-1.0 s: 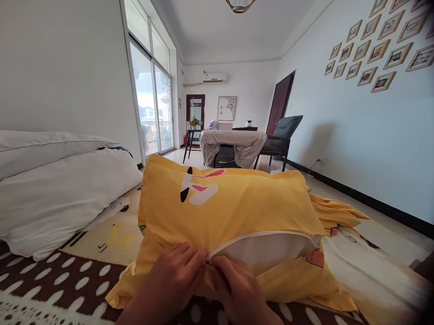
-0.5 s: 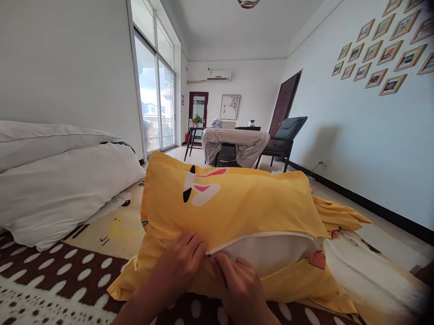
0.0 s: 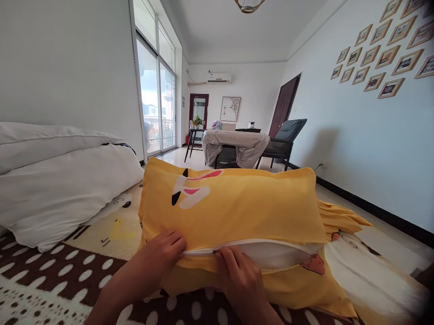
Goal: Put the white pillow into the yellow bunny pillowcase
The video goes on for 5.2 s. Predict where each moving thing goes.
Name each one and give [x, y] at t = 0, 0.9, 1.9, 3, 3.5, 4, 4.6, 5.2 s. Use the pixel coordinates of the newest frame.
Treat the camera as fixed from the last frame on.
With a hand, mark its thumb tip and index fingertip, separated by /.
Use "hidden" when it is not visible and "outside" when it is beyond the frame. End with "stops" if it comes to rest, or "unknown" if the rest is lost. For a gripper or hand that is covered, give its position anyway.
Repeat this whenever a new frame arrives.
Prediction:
pillow in yellow bunny pillowcase: [231, 235] [231, 235] [235, 234] [223, 234] [221, 236] [220, 235] [225, 235] [230, 234]
left hand: [178, 252]/[180, 262] [184, 249]/[177, 260] [274, 249]/[280, 249] [267, 248]/[269, 253] [282, 256]/[270, 253] [285, 256]/[271, 253] [282, 252]/[268, 251] [268, 249]/[268, 253]
right hand: [222, 255]/[218, 257] [277, 255]/[272, 254] [304, 265]/[289, 257] [299, 251]/[300, 260] [314, 256]/[315, 264] [324, 261]/[325, 267] [322, 262]/[315, 256] [322, 246]/[321, 258]

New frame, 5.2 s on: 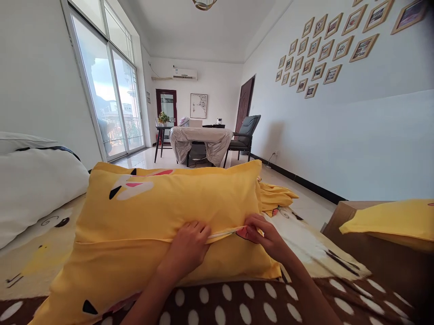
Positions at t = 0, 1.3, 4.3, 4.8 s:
pillow in yellow bunny pillowcase: [171, 233] hidden [147, 276] [153, 304]

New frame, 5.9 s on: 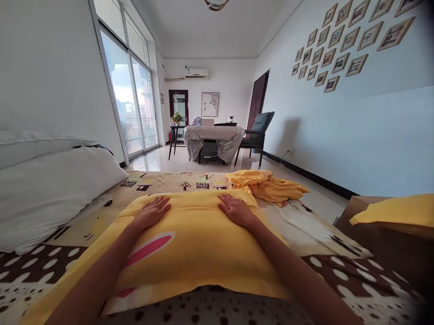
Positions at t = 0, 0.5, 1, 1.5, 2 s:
pillow in yellow bunny pillowcase: [193, 242] [192, 236] [191, 230] [199, 233] [190, 235]

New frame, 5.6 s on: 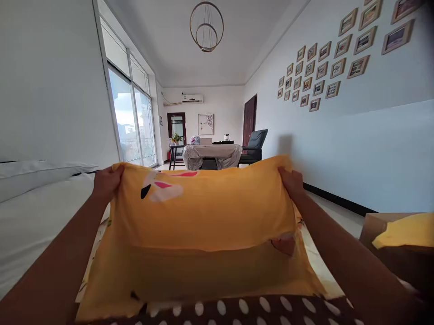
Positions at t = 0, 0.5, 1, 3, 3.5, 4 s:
pillow in yellow bunny pillowcase: [203, 235] [210, 240] [218, 297] [211, 271] stops
right hand: [279, 170]/[279, 174] [291, 200]/[292, 210] [293, 253]/[300, 259] [242, 224]/[246, 236] [255, 226]/[261, 235] [269, 222]/[271, 232]

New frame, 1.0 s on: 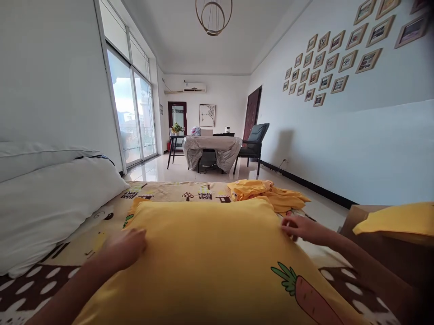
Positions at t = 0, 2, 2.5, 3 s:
pillow in yellow bunny pillowcase: [210, 262] [205, 247] stops
right hand: [278, 230]/[284, 235] [236, 209]/[239, 220] [248, 211]/[253, 220] [261, 208]/[262, 217]

